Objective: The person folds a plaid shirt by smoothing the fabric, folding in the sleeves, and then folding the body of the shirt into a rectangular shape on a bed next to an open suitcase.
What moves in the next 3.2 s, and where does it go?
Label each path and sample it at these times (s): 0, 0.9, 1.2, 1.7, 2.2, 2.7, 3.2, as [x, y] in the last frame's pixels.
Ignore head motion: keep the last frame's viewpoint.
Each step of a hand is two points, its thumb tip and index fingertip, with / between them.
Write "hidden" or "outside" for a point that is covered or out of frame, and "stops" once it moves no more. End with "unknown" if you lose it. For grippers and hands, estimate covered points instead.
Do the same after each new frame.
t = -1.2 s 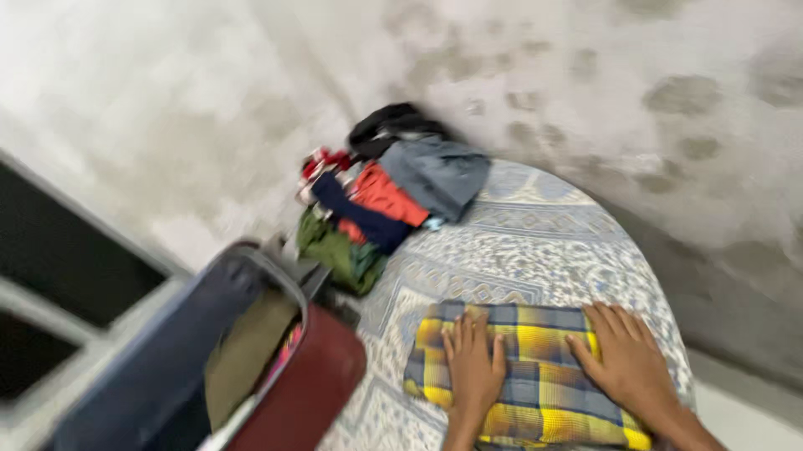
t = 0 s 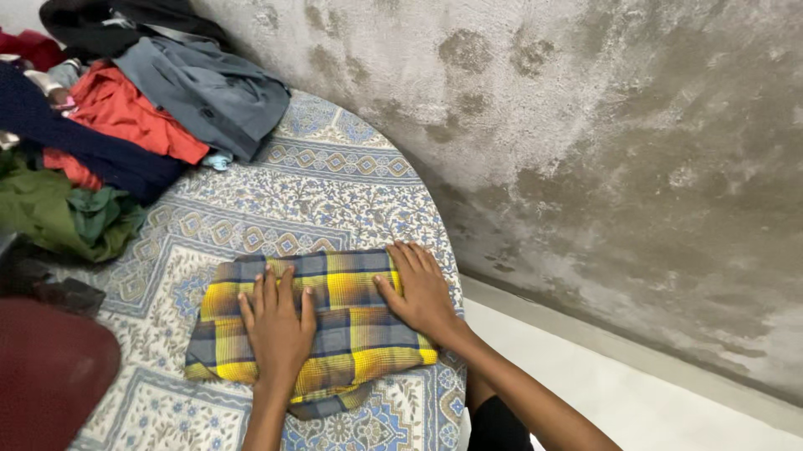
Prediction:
left hand: [309, 292]/[289, 269] [317, 285]/[309, 263] [317, 283]/[309, 263] [300, 297]/[262, 270] [302, 296]/[261, 273] [342, 292]/[325, 262] [313, 289]/[275, 266]
right hand: [379, 280]/[393, 246] [324, 280]/[322, 253] [322, 280]/[325, 255] [344, 290]/[356, 250] [355, 287]/[364, 249] [350, 285]/[356, 247] [363, 292]/[366, 256]

